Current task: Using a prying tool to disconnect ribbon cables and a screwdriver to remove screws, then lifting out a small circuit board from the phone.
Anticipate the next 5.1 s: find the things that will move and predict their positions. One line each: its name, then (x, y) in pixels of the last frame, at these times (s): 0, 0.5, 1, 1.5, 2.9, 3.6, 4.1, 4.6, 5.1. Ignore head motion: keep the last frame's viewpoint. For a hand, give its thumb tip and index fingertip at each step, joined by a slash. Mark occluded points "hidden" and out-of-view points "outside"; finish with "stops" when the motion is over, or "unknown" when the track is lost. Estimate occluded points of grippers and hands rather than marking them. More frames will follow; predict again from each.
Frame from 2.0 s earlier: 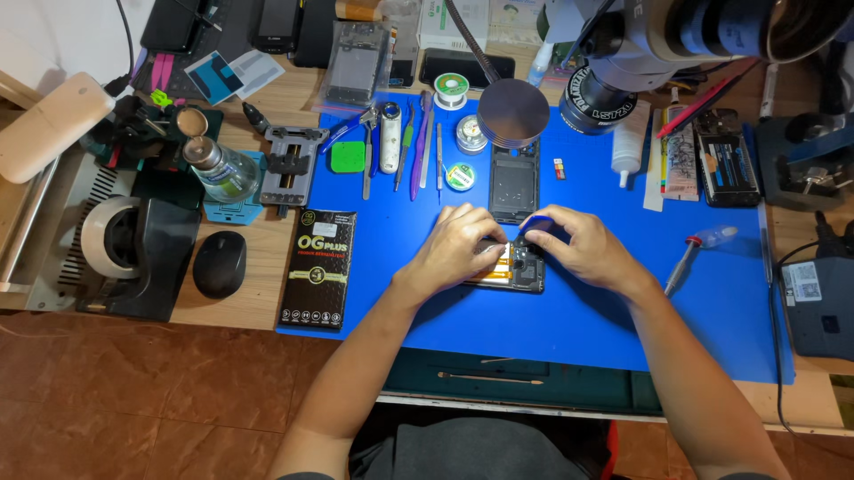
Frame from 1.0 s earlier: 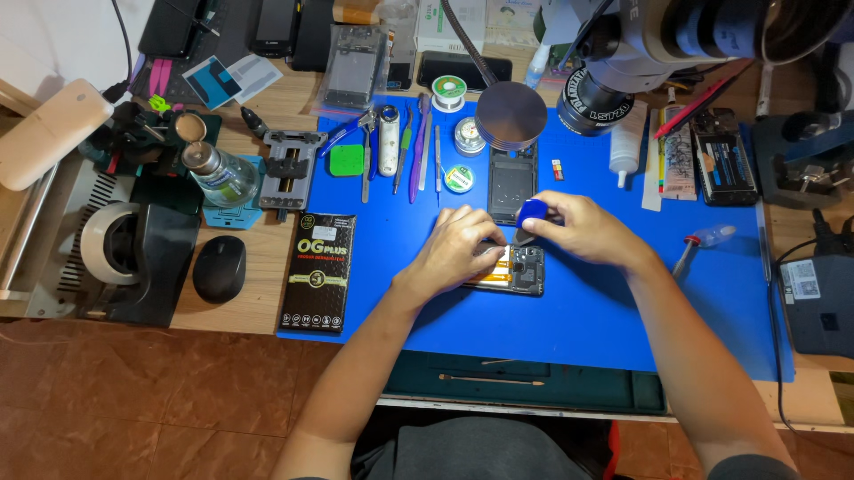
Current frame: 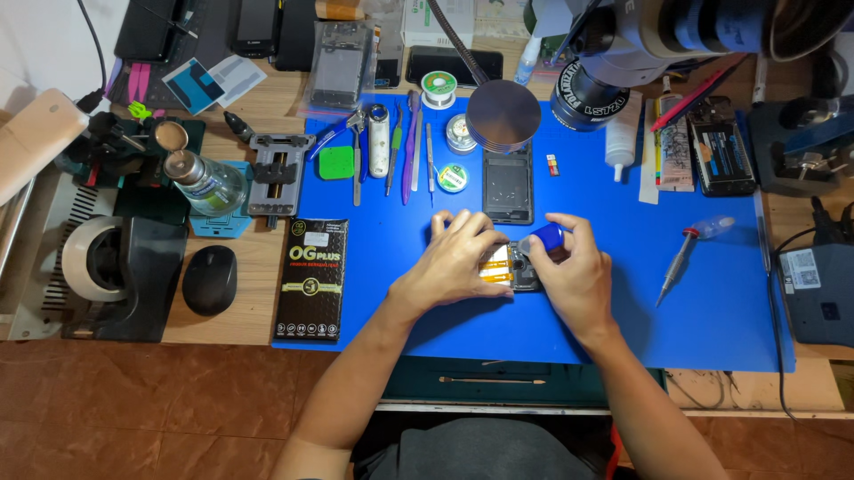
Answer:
blue prying tool with metal tip: (544, 239) (547, 240) (548, 240) (566, 234) (556, 254) (527, 287) (524, 288) (529, 286) (541, 269)
left hand: (512, 296)/(505, 243) (511, 298)/(504, 243) (510, 298)/(505, 243) (518, 280)/(512, 246) (512, 275)/(508, 253) (498, 249)/(499, 242) (500, 253)/(502, 244) (500, 256)/(504, 245) (516, 255)/(514, 249)
right hand: (535, 241)/(546, 219) (540, 242)/(552, 220) (540, 242)/(553, 218) (558, 235)/(576, 211) (549, 256)/(560, 226) (538, 302)/(525, 288) (533, 302)/(519, 287) (539, 299)/(523, 282) (547, 275)/(538, 263)

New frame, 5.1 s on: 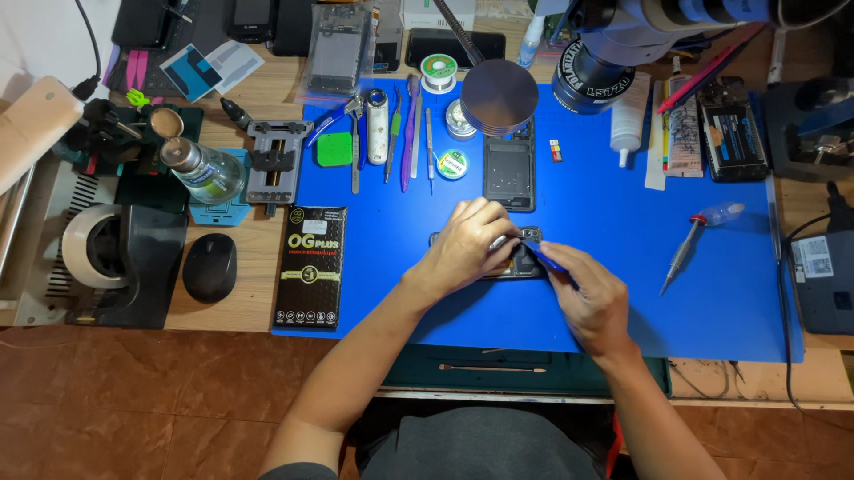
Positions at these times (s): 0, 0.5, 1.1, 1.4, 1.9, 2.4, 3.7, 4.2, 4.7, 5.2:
blue prying tool with metal tip: (542, 256) (533, 260) (530, 266) (531, 264) (531, 258) (530, 261) (534, 207) (534, 215) (533, 212) (532, 208)
left hand: (517, 242)/(515, 236) (512, 237)/(510, 233) (506, 256)/(497, 250) (507, 257)/(496, 249) (507, 256)/(497, 248) (506, 258)/(496, 247) (502, 288)/(498, 229) stops
right hand: (549, 263)/(539, 250) (543, 272)/(529, 259) (539, 279)/(525, 263) (539, 277)/(526, 257) (540, 273)/(527, 251) (545, 274)/(525, 254) (534, 213)/(529, 185) (533, 221)/(527, 195) (530, 217)/(524, 195) (529, 212)/(520, 189)

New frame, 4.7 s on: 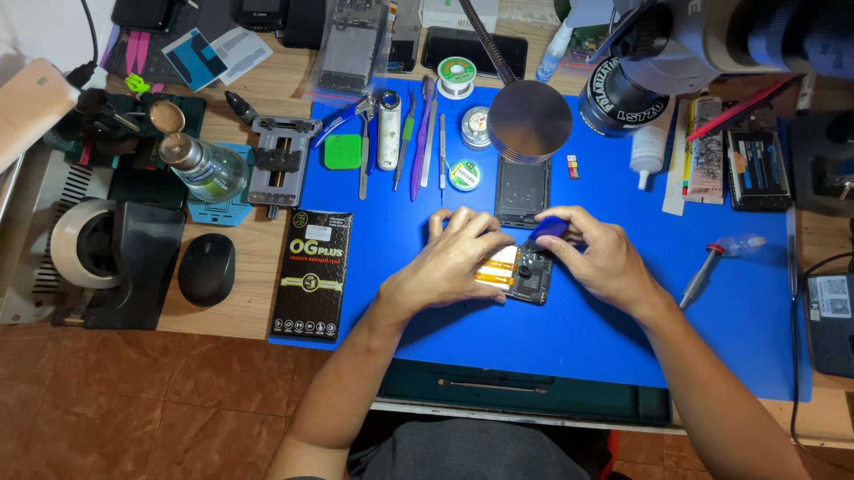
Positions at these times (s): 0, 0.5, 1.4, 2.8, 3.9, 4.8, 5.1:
blue prying tool with metal tip: (546, 232) (545, 228) (634, 236) stops
silver precision screwdriver with red cap: (698, 277) (698, 277) (673, 261) (562, 260) (538, 263) (586, 260) (601, 251)
opened smartphone with orange ribbon cables: (499, 271) (499, 270) (503, 256) stops
left hand: (503, 307)/(507, 245) (502, 306)/(507, 245) (516, 292)/(510, 230) (511, 288)/(515, 230) (524, 286)/(516, 254) (541, 296)/(532, 261) (526, 247)/(519, 243)
right hand: (543, 237)/(538, 213) (541, 231)/(534, 206) (663, 268)/(706, 222) (550, 263)/(554, 243) (535, 284)/(555, 263) (582, 268)/(583, 258) (599, 258)/(596, 247)

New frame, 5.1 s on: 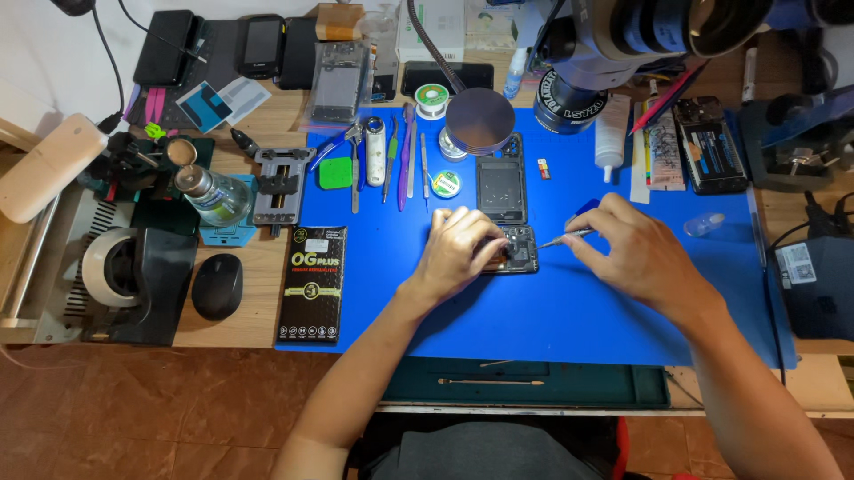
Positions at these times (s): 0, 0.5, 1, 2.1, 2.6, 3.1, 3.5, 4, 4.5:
silver precision screwdriver with red cap: (568, 236) (567, 241) (546, 248) (543, 247) (552, 242) (568, 239) (570, 236) (540, 235) (547, 235)
left hand: (505, 243)/(498, 240) (473, 222)/(477, 217) (492, 241)/(489, 238) (509, 236)/(511, 230) (511, 242)/(512, 236) (528, 260)/(522, 246) (502, 236)/(506, 227) stops
right hand: (569, 243)/(566, 235) (561, 243)/(568, 234) (544, 244)/(578, 244) (548, 254)/(549, 237) (545, 254)/(554, 228) (574, 246)/(564, 235) (568, 239)/(570, 231) (544, 245)/(541, 216) (552, 231)/(574, 229)

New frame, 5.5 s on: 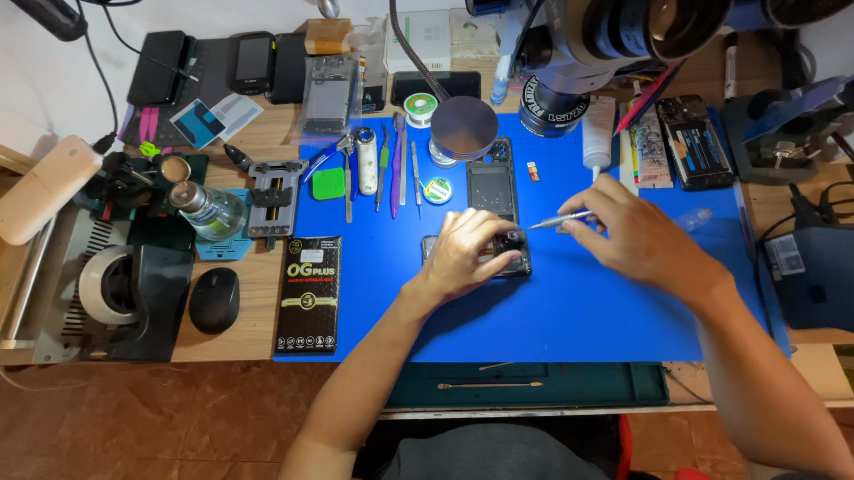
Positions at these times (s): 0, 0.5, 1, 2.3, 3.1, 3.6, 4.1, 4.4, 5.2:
silver precision screwdriver with red cap: (566, 220) (573, 253) (550, 261) (542, 268) (547, 260) (548, 265) (603, 222) (593, 238) (617, 237)
left hand: (519, 255)/(513, 229) (499, 241)/(505, 233) (498, 242)/(506, 234) (521, 268)/(520, 254) (532, 278)/(530, 266) (532, 279)/(531, 269) (532, 272)/(521, 268) (536, 274)/(522, 267) (527, 264)/(522, 263)
right hand: (566, 230)/(562, 224) (566, 257)/(568, 249) (546, 274)/(557, 255) (540, 264)/(567, 265) (555, 274)/(568, 255) (551, 272)/(579, 265) (606, 233)/(606, 217) (593, 246)/(595, 233) (617, 240)/(629, 241)

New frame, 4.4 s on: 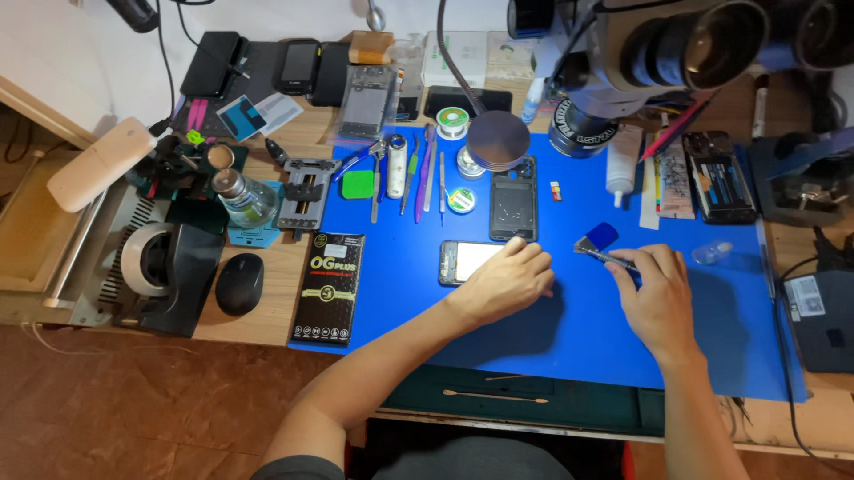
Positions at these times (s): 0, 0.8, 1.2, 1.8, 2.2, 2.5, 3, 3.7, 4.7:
silver precision screwdriver with red cap: (612, 260) (637, 261) (637, 262) (639, 264) (639, 263) (640, 265) (630, 262) (570, 221) (610, 212)
left hand: (553, 290)/(540, 282) (545, 279)/(540, 277) (507, 225)/(508, 221) (542, 258)/(539, 257) (541, 259)/(537, 257) (522, 221)/(515, 219) (537, 283)/(536, 274) (537, 275)/(535, 266) (495, 234)/(496, 225)
right hand: (613, 267)/(615, 255) (637, 264)/(649, 266) (638, 264)/(648, 265) (635, 266)/(649, 267) (635, 266)/(647, 269) (634, 266)/(646, 269) (625, 266)/(635, 263) (568, 224)/(572, 215) (611, 217)/(619, 213)

